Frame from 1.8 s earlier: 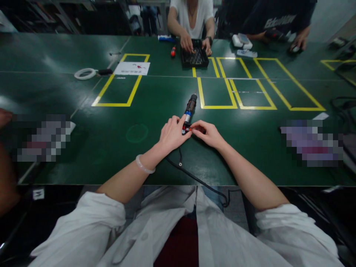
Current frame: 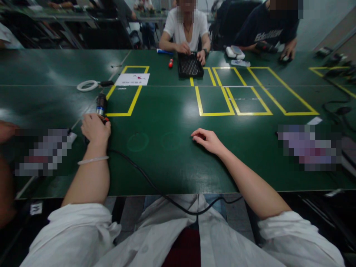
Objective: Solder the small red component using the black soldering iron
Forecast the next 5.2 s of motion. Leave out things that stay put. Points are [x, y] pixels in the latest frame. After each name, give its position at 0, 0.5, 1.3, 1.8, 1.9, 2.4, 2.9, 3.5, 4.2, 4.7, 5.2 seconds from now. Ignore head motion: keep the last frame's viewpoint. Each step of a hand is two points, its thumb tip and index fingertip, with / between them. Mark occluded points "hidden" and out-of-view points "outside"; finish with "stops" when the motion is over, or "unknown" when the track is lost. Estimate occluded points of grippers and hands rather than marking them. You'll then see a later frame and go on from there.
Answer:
black corded tool with blue label: [101, 108] [102, 111] [102, 111] [102, 111] [102, 111] [102, 111] [102, 111] [102, 111] [100, 109] [139, 111] [191, 123]
small red component: [106, 119] [113, 108] [188, 138] [190, 137] [190, 137] [190, 137] [191, 138] [191, 137] [191, 138] [192, 138] [194, 136]
left hand: [110, 122]/[101, 118] [115, 111]/[112, 107] [187, 137]/[190, 131] [189, 139]/[192, 135] [190, 139]/[191, 135] [190, 140]/[190, 138] [190, 139]/[191, 136] [184, 133]/[186, 127] [115, 125]/[98, 124] [146, 128]/[138, 121] [189, 141]/[187, 127]

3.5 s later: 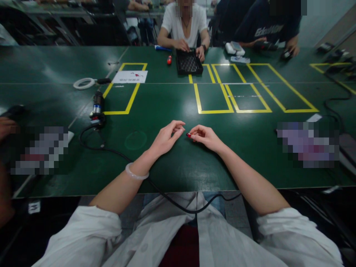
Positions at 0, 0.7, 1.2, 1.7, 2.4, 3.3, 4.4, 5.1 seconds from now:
black corded tool with blue label: [97, 108] [96, 107] [135, 108] [188, 121] [190, 121] [189, 119] [108, 106] [107, 105]
small red component: [189, 135] [189, 136] [189, 136] [192, 133] [190, 134] [185, 134] [110, 119] [109, 118]
left hand: [182, 130]/[184, 125] [112, 124]/[94, 122] [144, 126]/[135, 119] [187, 139]/[185, 124] [188, 140]/[185, 124] [187, 136]/[184, 121] [113, 122]/[102, 113] [112, 121]/[105, 117]

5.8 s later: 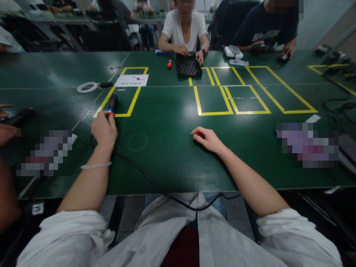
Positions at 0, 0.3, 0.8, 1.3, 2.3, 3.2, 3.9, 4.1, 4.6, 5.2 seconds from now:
small red component: [111, 113] [164, 120] [189, 139] [189, 137] stops
left hand: [113, 118]/[110, 114] [160, 122]/[163, 120] [189, 135]/[192, 132] [188, 141]/[188, 136] [190, 140]/[190, 136] [190, 139]/[189, 137] [190, 139]/[188, 136] [189, 140]/[188, 134] [189, 138]/[189, 136] [141, 115]/[136, 108]
right hand: [194, 137]/[192, 136] [194, 137]/[192, 136] [189, 142]/[189, 139] [191, 141]/[190, 137] stops

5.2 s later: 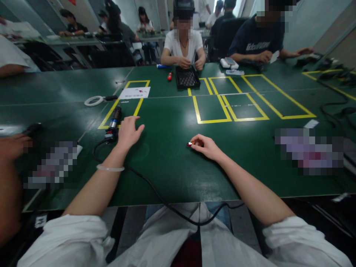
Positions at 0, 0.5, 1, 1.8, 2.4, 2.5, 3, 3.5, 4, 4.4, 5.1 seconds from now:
black corded tool with blue label: [115, 123] [115, 120] [139, 122] [191, 129] [191, 130] [190, 130] [191, 130] [191, 130] [183, 126] [143, 123] [114, 119]
small red component: [190, 144] [190, 143] [190, 144] [191, 142] [192, 141] [191, 141] [191, 144] [191, 143] [178, 141] [141, 133] [113, 129]
left hand: [143, 126]/[139, 119] [120, 136]/[112, 132] [148, 137]/[142, 131] [192, 148]/[188, 134] [191, 148]/[188, 134] [191, 148]/[188, 134] [192, 148]/[188, 134] [192, 146]/[187, 132] [181, 142]/[178, 128] [145, 134]/[138, 124] [117, 131]/[110, 126]

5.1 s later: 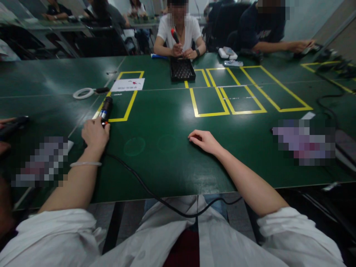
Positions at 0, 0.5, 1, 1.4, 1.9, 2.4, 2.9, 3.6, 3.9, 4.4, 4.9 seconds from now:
small red component: [106, 123] [106, 123] [96, 122] [152, 118] [187, 137] stops
left hand: [111, 125]/[102, 120] [111, 126]/[103, 123] [102, 123]/[97, 122] [152, 120]/[153, 118] [189, 138]/[191, 130] [189, 142]/[188, 137] [189, 140]/[187, 138] [188, 140]/[187, 138] [189, 141]/[187, 137] [188, 141]/[187, 138] [184, 137]/[182, 135]

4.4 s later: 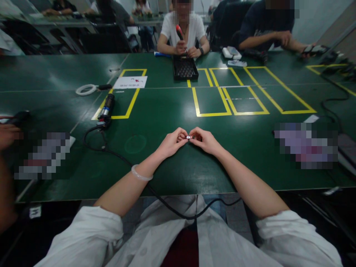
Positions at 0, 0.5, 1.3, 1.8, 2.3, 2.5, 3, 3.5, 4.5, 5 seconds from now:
black corded tool with blue label: [107, 111] [107, 111] [107, 109] [110, 112] [138, 113] [155, 115] [187, 122] stops
left hand: [189, 140]/[187, 137] [184, 136]/[183, 134] [113, 122]/[103, 119] [118, 126]/[108, 120] [146, 128]/[136, 120] [161, 131]/[153, 121] [188, 141]/[183, 128] [188, 143]/[184, 128] [191, 139]/[184, 126] [184, 139]/[181, 124]

